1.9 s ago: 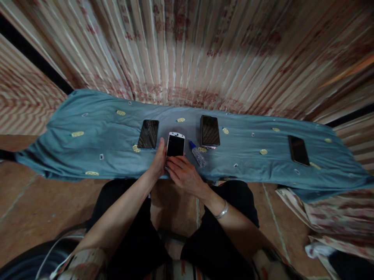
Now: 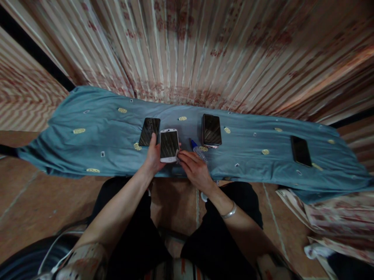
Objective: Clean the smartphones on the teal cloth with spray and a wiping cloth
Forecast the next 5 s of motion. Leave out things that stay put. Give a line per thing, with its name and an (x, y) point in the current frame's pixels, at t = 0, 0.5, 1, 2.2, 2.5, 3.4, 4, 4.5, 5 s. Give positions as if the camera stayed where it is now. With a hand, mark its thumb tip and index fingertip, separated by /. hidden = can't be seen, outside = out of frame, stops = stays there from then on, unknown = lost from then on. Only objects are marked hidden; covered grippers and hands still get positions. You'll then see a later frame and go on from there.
white smartphone: (169, 145) (172, 147) (178, 152) (181, 164) (180, 163) (179, 163) (181, 161) (172, 153) (180, 155)
small white wiping cloth: (178, 156) (182, 152) (188, 147) (184, 144) (190, 142) (187, 142) (182, 143) hidden hidden
left hand: (153, 133)/(177, 137) (159, 135)/(181, 137) (167, 138)/(187, 142) (179, 148)/(191, 154) (178, 145)/(188, 144) (176, 143)/(188, 146) (175, 143)/(192, 147) (163, 140)/(181, 142) (172, 141)/(184, 141)
right hand: (180, 161)/(173, 155) (184, 156)/(178, 149) (190, 148)/(186, 141) (191, 148)/(181, 140) (185, 152)/(176, 144) (183, 154)/(173, 149) (187, 151)/(177, 143) (171, 159)/(161, 153) (182, 157)/(172, 148)

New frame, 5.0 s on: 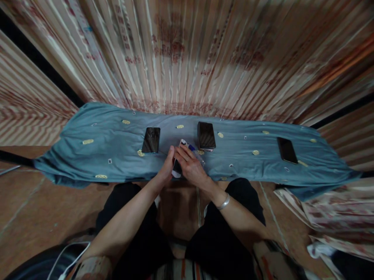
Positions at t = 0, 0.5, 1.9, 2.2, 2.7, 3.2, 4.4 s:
white smartphone: (179, 159) (185, 165) (181, 161) (182, 164) (181, 160) (179, 157) (171, 152)
small white wiping cloth: hidden hidden (177, 153) (182, 145) (187, 146) (189, 150) (180, 163)
left hand: (172, 146)/(182, 146) (182, 151)/(192, 153) (173, 148)/(189, 149) (177, 150)/(190, 149) (173, 148)/(189, 148) (171, 146)/(186, 147) (161, 144)/(176, 140)
right hand: (181, 160)/(172, 152) (191, 155)/(182, 147) (184, 165)/(174, 153) (188, 159)/(179, 146) (192, 158)/(185, 144) (191, 158)/(186, 146) (184, 167)/(175, 162)

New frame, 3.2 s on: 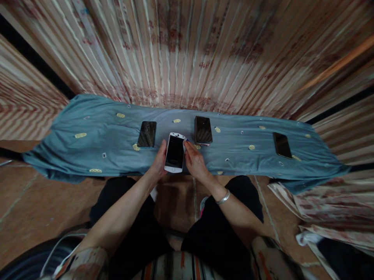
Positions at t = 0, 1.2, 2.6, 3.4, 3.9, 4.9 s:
white smartphone: (175, 152) (167, 146) (167, 144) (171, 146) (166, 145) (170, 146)
small white wiping cloth: (185, 145) (175, 157) (175, 153) (167, 161) (172, 157) (175, 155)
left hand: (166, 141)/(182, 141) (156, 138)/(171, 134) (156, 135)/(172, 136) (159, 139)/(179, 140) (153, 134)/(172, 136) (159, 135)/(174, 136)
right hand: (187, 153)/(182, 141) (180, 161)/(171, 156) (179, 159)/(173, 152) (171, 164)/(164, 159) (176, 159)/(168, 154) (178, 159)/(172, 154)

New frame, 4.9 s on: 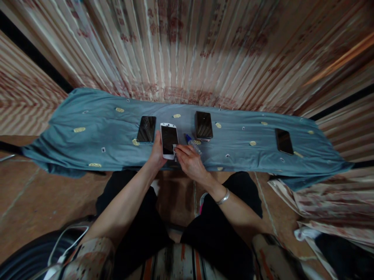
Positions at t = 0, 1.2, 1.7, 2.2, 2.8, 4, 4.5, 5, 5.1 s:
white smartphone: (169, 141) (173, 142) (177, 144) (179, 146) (181, 150) (174, 145) stops
small white wiping cloth: (175, 150) (171, 153) (170, 156) (172, 152) (177, 147) (178, 147) (187, 146) stops
left hand: (158, 130)/(173, 131) (163, 130)/(178, 134) (166, 134)/(180, 137) (169, 134)/(185, 139) (174, 137)/(187, 138) (165, 133)/(180, 132) (168, 129)/(178, 134) (177, 136)/(174, 134) (179, 138)/(173, 134)
right hand: (177, 154)/(171, 149) (174, 157)/(167, 153) (173, 159)/(166, 154) (175, 156)/(167, 151) (179, 150)/(173, 145) (181, 149)/(175, 145) (188, 141)/(186, 140) unknown

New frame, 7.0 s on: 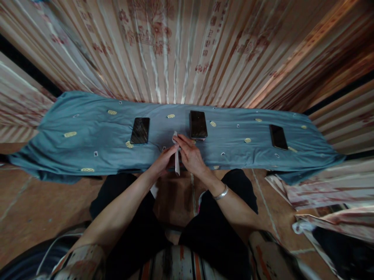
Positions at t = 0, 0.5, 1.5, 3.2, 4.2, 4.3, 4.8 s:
white smartphone: (177, 156) (177, 154) (174, 155) hidden (170, 150) stops
small white wiping cloth: (175, 139) (181, 142) (178, 140) (175, 140) (168, 148) stops
left hand: (180, 144)/(185, 150) (180, 144)/(184, 147) (170, 141)/(181, 142) unknown
right hand: (181, 148)/(171, 137) (184, 146)/(177, 133) (182, 146)/(175, 135) (180, 149)/(170, 138) (174, 156)/(163, 148) (173, 157)/(161, 149) (173, 157)/(162, 146)

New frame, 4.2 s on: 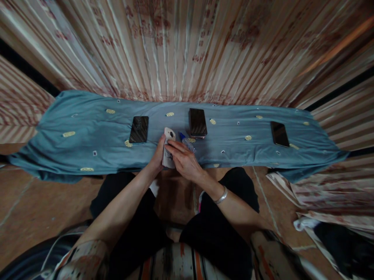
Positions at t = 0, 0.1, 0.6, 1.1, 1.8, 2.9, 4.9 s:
small white wiping cloth: (167, 146) (166, 147) (165, 145) (171, 141) (173, 144) (174, 147) (166, 154)
right hand: (173, 154)/(162, 146) (172, 156)/(160, 148) (172, 156)/(161, 145) (176, 152)/(167, 140) (177, 150)/(170, 139) (176, 152)/(168, 143) (171, 158)/(162, 152)

